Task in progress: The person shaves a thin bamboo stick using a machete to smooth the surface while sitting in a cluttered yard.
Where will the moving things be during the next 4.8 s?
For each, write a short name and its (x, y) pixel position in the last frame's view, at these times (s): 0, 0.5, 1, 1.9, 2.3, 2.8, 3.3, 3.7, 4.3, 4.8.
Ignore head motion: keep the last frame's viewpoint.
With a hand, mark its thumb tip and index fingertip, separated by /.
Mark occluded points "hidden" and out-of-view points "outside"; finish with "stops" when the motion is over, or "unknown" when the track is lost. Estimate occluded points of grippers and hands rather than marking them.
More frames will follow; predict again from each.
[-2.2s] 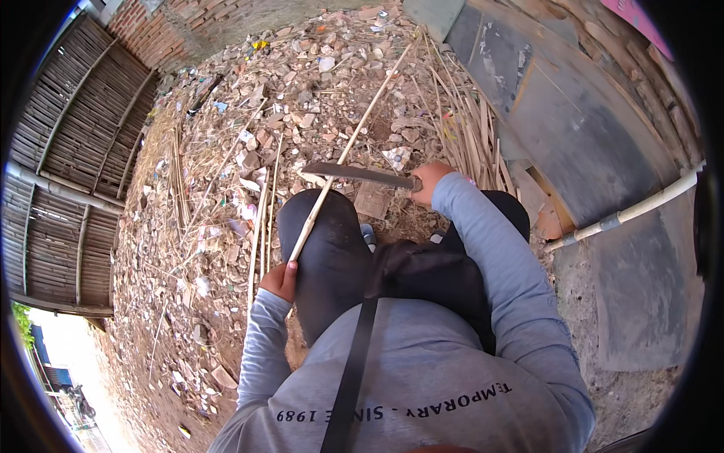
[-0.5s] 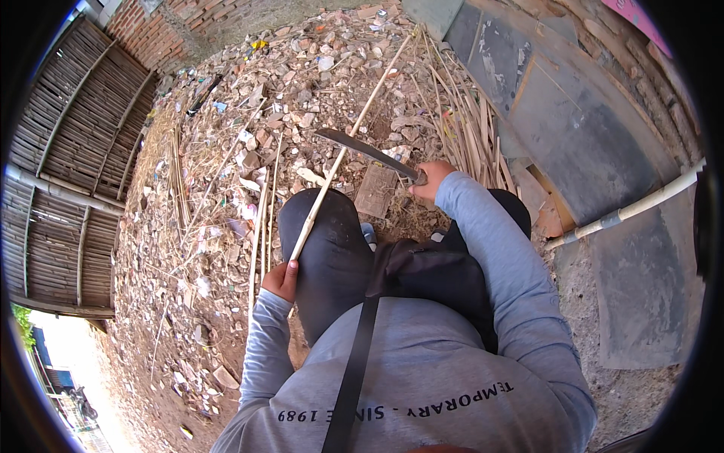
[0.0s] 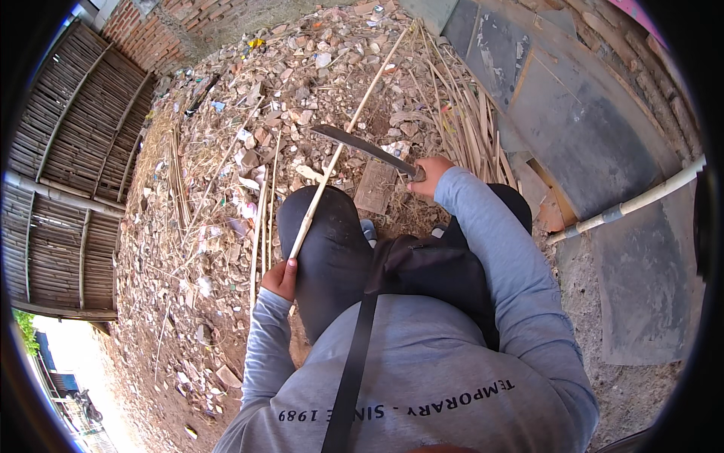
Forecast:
machete: (370, 148) (369, 148) (369, 148) (368, 147) (367, 147) (363, 146) (381, 134) (377, 137) stops
right hand: (410, 188)/(418, 176) (409, 188)/(419, 176) (410, 188)/(418, 175) (409, 187)/(415, 166) (409, 186)/(416, 163) (408, 183)/(415, 163) (416, 165)/(429, 153) (419, 172)/(424, 160) stops

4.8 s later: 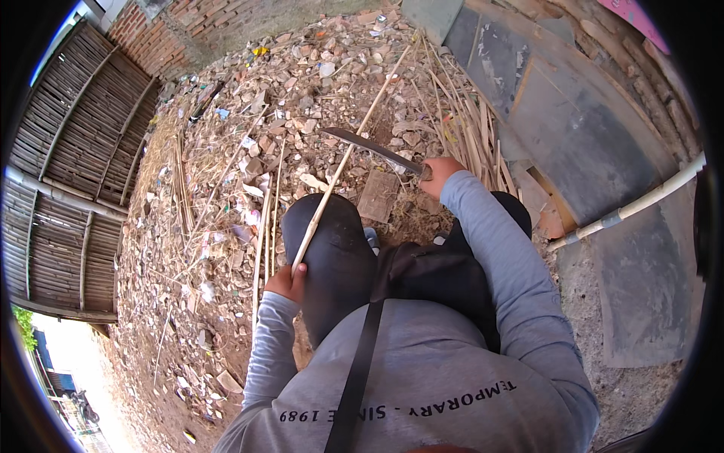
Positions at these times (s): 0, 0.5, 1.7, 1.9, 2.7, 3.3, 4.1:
machete: (379, 149) (363, 172) (362, 175) (362, 175) (366, 170) (366, 173) (365, 176)
right hand: (421, 185)/(425, 173) (414, 197)/(415, 185) (410, 200)/(413, 187) (409, 200)/(413, 187) (414, 195)/(417, 185) stops

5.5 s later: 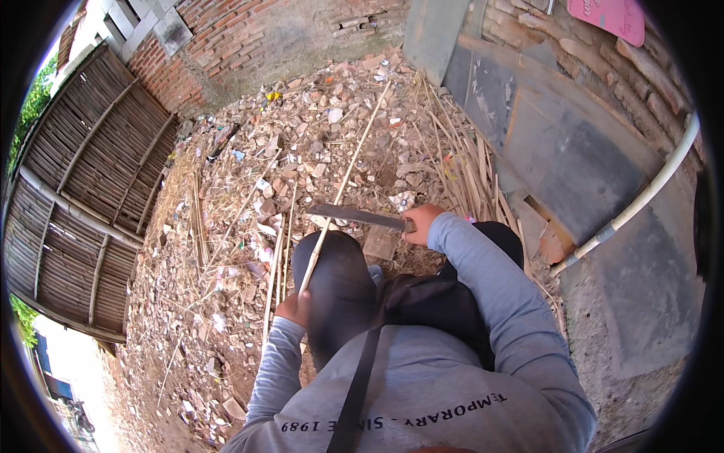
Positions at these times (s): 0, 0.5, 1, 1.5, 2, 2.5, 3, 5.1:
machete: (362, 216) (379, 191) (378, 195) (377, 204) (366, 212) (368, 214) (371, 209) hidden
right hand: (407, 238)/(407, 222) (416, 221)/(422, 210) (416, 223)/(419, 213) (418, 224)/(420, 217) (415, 231)/(417, 222) stops

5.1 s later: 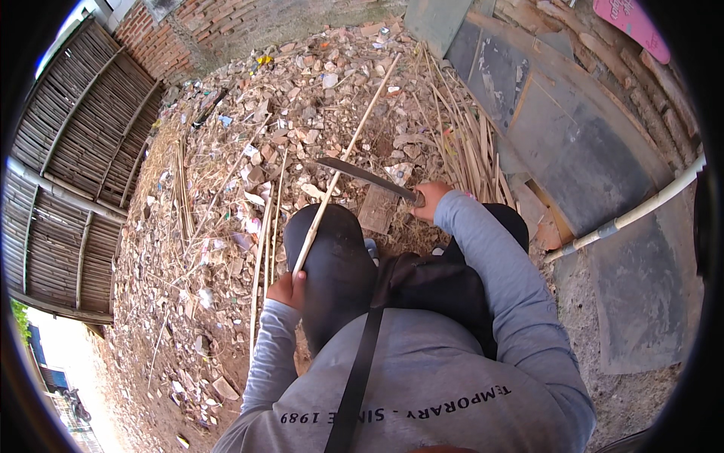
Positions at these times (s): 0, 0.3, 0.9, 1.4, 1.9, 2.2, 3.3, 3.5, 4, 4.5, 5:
machete: hidden (372, 178) (379, 169) (386, 162) (371, 189) (383, 170) (393, 161) (386, 167) stops

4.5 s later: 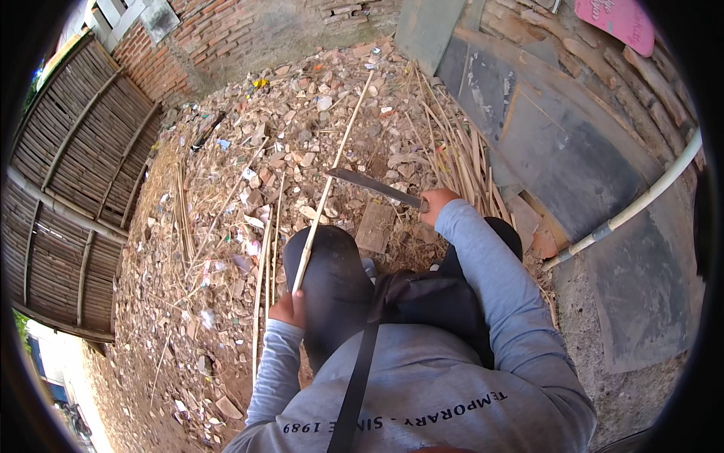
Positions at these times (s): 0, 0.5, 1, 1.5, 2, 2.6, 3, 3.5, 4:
machete: (380, 187) (378, 188) (376, 190) (375, 190) (375, 191) (373, 196) (362, 198) (358, 226) (358, 233)
thin bamboo stick: (325, 194) (323, 193) (320, 193) (319, 193) (319, 192) (312, 192) (328, 191) (377, 200) (400, 179)
left hand: (299, 292)/(294, 303) (299, 292)/(294, 304) (299, 291)/(295, 304) (298, 290)/(295, 304) (298, 290)/(295, 303) (295, 296)/(291, 309) (297, 286)/(291, 300) (331, 279)/(318, 288) (352, 253)/(337, 258)
right hand: (422, 215)/(424, 203) (417, 219)/(422, 205) (417, 222)/(421, 208) (417, 222)/(419, 209) (416, 222)/(419, 208) (416, 223)/(419, 211) (408, 222)/(413, 209) (408, 237)/(406, 223) (406, 241)/(406, 229)

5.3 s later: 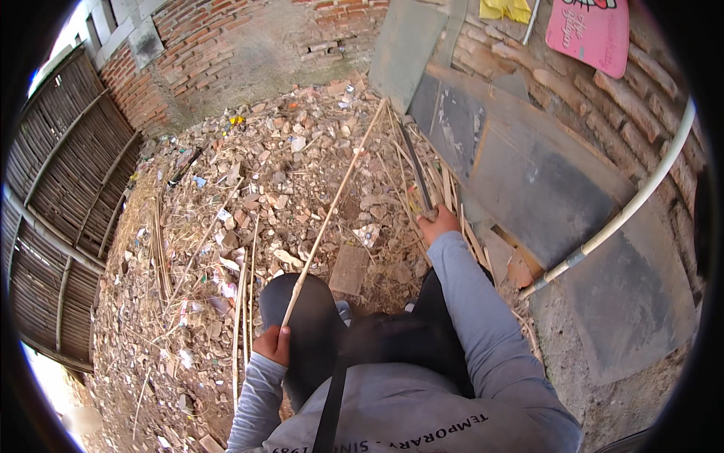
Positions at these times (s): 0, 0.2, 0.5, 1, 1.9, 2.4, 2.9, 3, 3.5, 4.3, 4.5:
machete: (417, 170) (373, 192) (335, 253) (336, 252) (345, 237) stops
thin bamboo stick: (321, 232) (329, 243) stops
left hand: (286, 328)/(281, 340) (291, 326)/(284, 338) (290, 329)/(282, 339) (297, 331)/(284, 338) stops
right hand: (417, 217)/(430, 212) (402, 231)/(413, 224) (383, 270)/(385, 257) (384, 268)/(383, 254) (387, 263)/(388, 248) stops

